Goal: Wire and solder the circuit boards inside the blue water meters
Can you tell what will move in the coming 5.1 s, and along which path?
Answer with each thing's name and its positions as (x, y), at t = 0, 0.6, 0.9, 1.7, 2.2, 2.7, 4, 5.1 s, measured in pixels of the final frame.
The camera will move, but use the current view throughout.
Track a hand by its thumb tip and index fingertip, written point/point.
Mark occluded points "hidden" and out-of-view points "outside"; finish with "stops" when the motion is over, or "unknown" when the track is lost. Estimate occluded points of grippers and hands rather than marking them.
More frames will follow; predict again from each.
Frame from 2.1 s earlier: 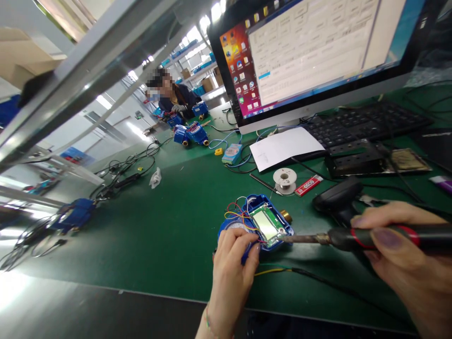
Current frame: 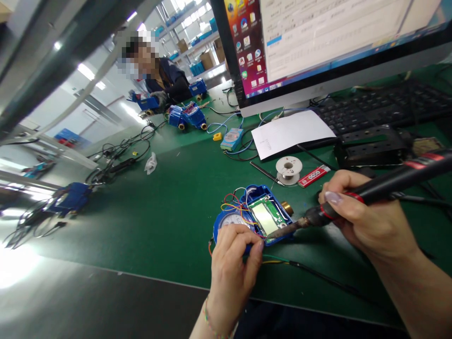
black and red soldering iron: (359, 196) (355, 197) (356, 196) (358, 200) (361, 209) (365, 209) (364, 209) (371, 208)
right hand: (324, 191)/(334, 205) (323, 196)/(328, 206) (327, 196)/(329, 205) (328, 196)/(335, 207) (333, 212)/(342, 220) (334, 218)/(339, 221) (331, 218)/(335, 221) (334, 221)/(341, 224)

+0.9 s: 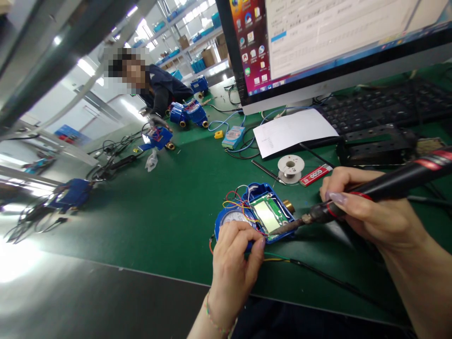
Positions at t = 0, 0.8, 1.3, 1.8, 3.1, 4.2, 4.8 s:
black and red soldering iron: (360, 195) (363, 198) (366, 208) (370, 207) (369, 207) (375, 207) (381, 207)
right hand: (331, 194)/(333, 204) (331, 195)/(338, 206) (337, 210)/(345, 219) (337, 216)/(343, 219) (335, 216)/(339, 220) (338, 219)/(345, 223) (338, 219)/(342, 221)

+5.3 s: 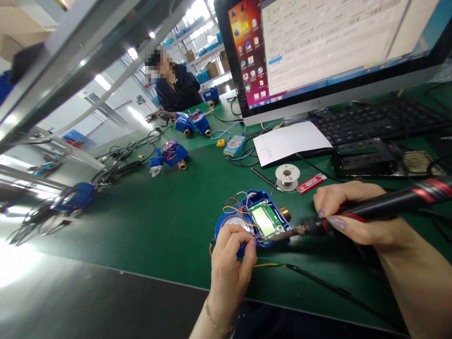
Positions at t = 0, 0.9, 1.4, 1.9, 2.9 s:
black and red soldering iron: (360, 213) (357, 223) (357, 222) (357, 221) (362, 237)
left hand: (249, 241)/(255, 245) (229, 274)/(236, 278) (205, 278)/(212, 267) (257, 243)/(262, 247) (253, 255)/(245, 238)
right hand: (327, 223)/(332, 225) (328, 231)/(332, 232) (325, 229)/(331, 230) (328, 232)/(332, 231) (362, 221)/(364, 232)

